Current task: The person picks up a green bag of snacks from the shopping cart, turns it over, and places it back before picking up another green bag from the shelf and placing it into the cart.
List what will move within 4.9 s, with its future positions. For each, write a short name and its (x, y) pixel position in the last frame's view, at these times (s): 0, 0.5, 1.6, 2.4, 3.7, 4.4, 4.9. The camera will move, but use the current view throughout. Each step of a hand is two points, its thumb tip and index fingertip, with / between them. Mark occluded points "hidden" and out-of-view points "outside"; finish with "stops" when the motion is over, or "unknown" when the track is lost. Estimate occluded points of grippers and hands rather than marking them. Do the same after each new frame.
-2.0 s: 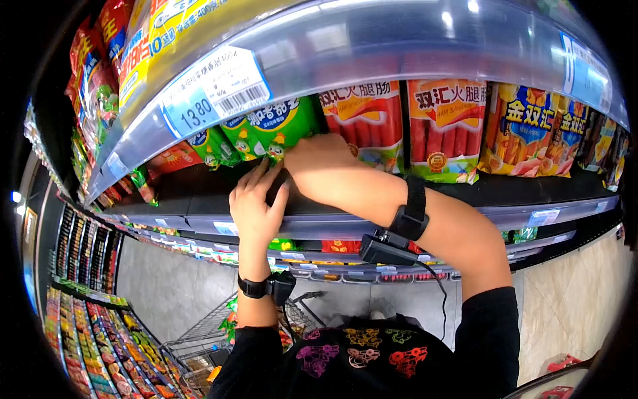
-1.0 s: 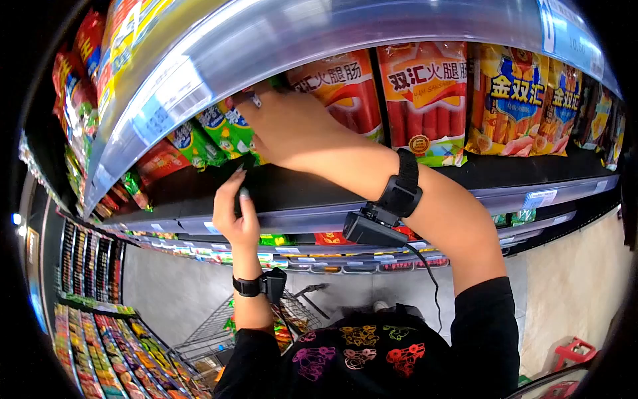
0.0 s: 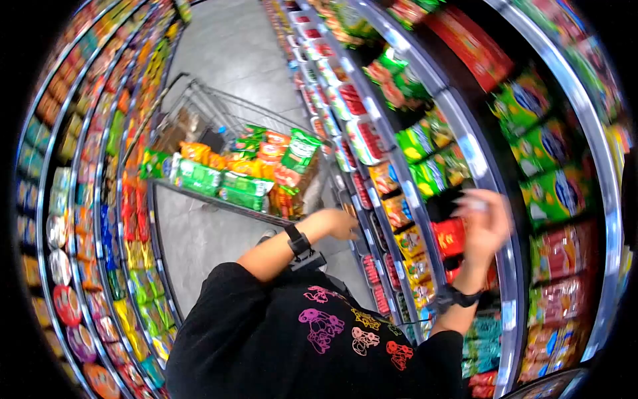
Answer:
green corn sausage bag: (155, 165) (155, 165) (154, 157) (144, 121) (455, 222) (506, 213) (519, 174)
left hand: (356, 239)/(353, 228) (243, 179)/(242, 179) (151, 163)/(144, 158) (136, 127)/(130, 125) (358, 190)/(376, 168) (459, 207)/(487, 155) (499, 159)/(515, 135)
right hand: (475, 205)/(473, 194) (257, 187)/(257, 183) (184, 167)/(187, 167) (152, 138)/(145, 154) (485, 217)/(478, 176) (534, 196)/(548, 191) (547, 170)/(556, 158)

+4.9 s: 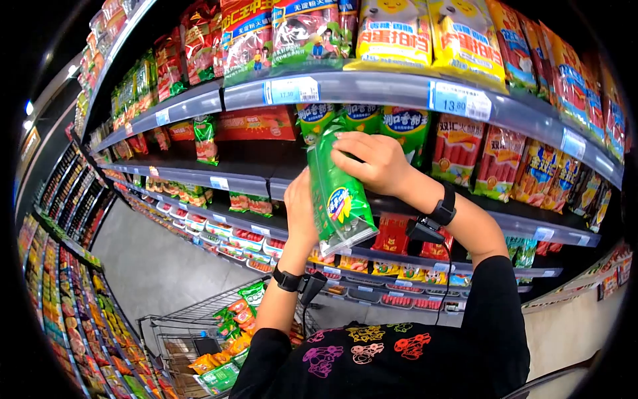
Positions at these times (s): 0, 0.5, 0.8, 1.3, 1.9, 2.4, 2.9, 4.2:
green corn sausage bag: (339, 192) (339, 169) (341, 179) (331, 204) (330, 160) (353, 134) (350, 135) (351, 140)
left hand: (327, 192)/(314, 168) (338, 190)/(322, 154) (332, 195)/(330, 157) (304, 182)/(337, 182) (289, 176)/(305, 154) (341, 155)/(317, 117) (357, 160)/(340, 126) (363, 165)/(350, 136)
right hand: (348, 164)/(339, 153) (349, 152)/(340, 142) (354, 150)/(344, 127) (351, 192)/(329, 156) (352, 156)/(355, 127) (361, 137)/(373, 113) (362, 137)/(381, 119) (372, 138)/(369, 128)

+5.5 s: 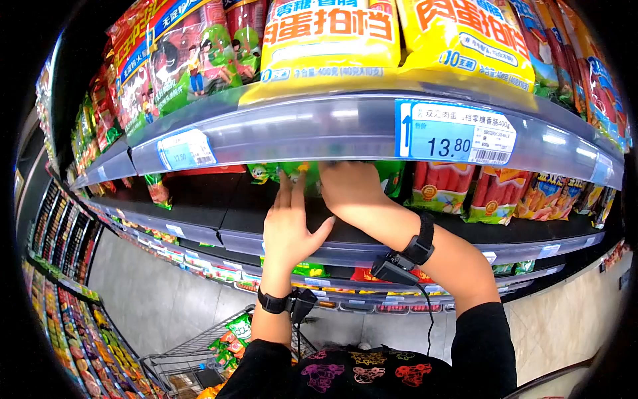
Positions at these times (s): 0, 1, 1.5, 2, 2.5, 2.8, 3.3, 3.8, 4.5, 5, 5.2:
green corn sausage bag: (304, 177) (303, 159) stops
green corn sausage bag: hidden outside outside outside outside outside outside outside outside (212, 398) (221, 381)
left hand: (328, 217)/(301, 173) (322, 340)/(320, 332) (246, 378)/(240, 373) outside outside outside outside outside outside outside outside/(201, 396)
right hand: (329, 183)/(330, 167) (294, 194)/(296, 177) (192, 365)/(191, 360) outside outside/(217, 398) outside/(226, 398) outside/(229, 397) outside/(230, 397) (210, 398)/(217, 397) (216, 380)/(216, 385) (241, 372)/(240, 366)

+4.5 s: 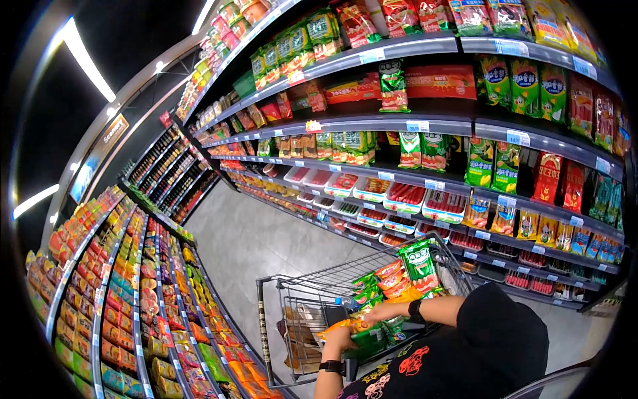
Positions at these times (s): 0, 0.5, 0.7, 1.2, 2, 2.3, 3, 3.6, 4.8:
green corn sausage bag: (367, 335) (414, 293) (442, 262) (513, 141) (497, 88) (500, 90) (498, 94) (498, 93) (493, 85)
left hand: (356, 346)/(351, 334) (401, 294)/(409, 279) (450, 255)/(462, 242) (503, 169)/(490, 147) (499, 112)/(485, 87) (495, 103)/(485, 83) (492, 109)/(483, 89) (490, 104)/(486, 86) (511, 137)/(507, 117)
right hand: (366, 320)/(369, 322) (416, 276)/(403, 289) (446, 267)/(431, 272) (526, 156)/(513, 150) (502, 90)/(496, 83) (510, 98)/(508, 84) (511, 97)/(515, 94) (511, 107)/(509, 105) (518, 102)/(513, 95)

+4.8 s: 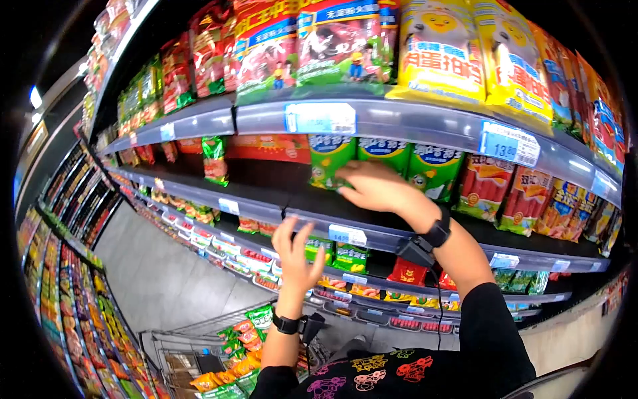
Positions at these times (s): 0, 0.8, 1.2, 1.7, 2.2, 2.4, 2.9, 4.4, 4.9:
green corn sausage bag: hidden (222, 396) (222, 396) (226, 393) (225, 392) (226, 391) (225, 393) (270, 368) (370, 273)
left hand: (320, 248)/(311, 225) (266, 371)/(258, 364) (221, 392)/(214, 385) (221, 398)/(220, 389) outside/(219, 389) (222, 398)/(218, 389) (221, 398)/(218, 391) (248, 372)/(260, 367) (344, 323)/(340, 294)
right hand: (345, 194)/(342, 179) (275, 370)/(271, 365) (230, 393)/(225, 387) (230, 394)/(223, 384) (231, 393)/(225, 385) (231, 393)/(226, 384) (230, 396)/(224, 386) (284, 362)/(273, 366) (378, 299)/(388, 251)

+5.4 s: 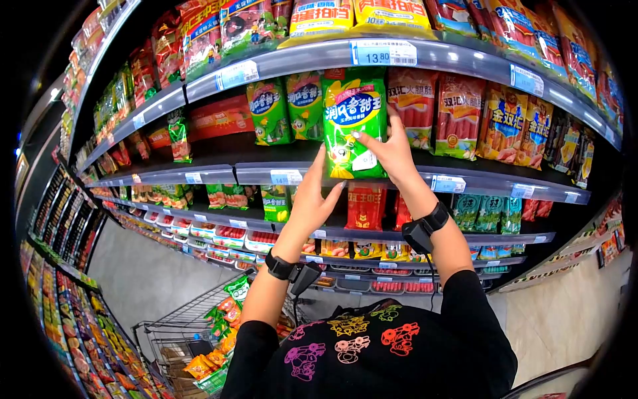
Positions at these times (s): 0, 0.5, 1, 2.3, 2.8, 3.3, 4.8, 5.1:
green corn sausage bag: (355, 128) (358, 114) stops
left hand: (339, 185)/(323, 147) (347, 155)/(330, 119) (347, 152)/(326, 117) (351, 145)/(337, 121) (349, 147)/(341, 122) (347, 148)/(347, 123) (282, 281)/(274, 266) (253, 328)/(244, 319)
right hand: (358, 135)/(377, 105) (359, 119)/(386, 88) (365, 130)/(392, 94) (381, 142)/(383, 137) (378, 146)/(377, 136) (462, 202)/(469, 185) outside (182, 384)/(170, 376)

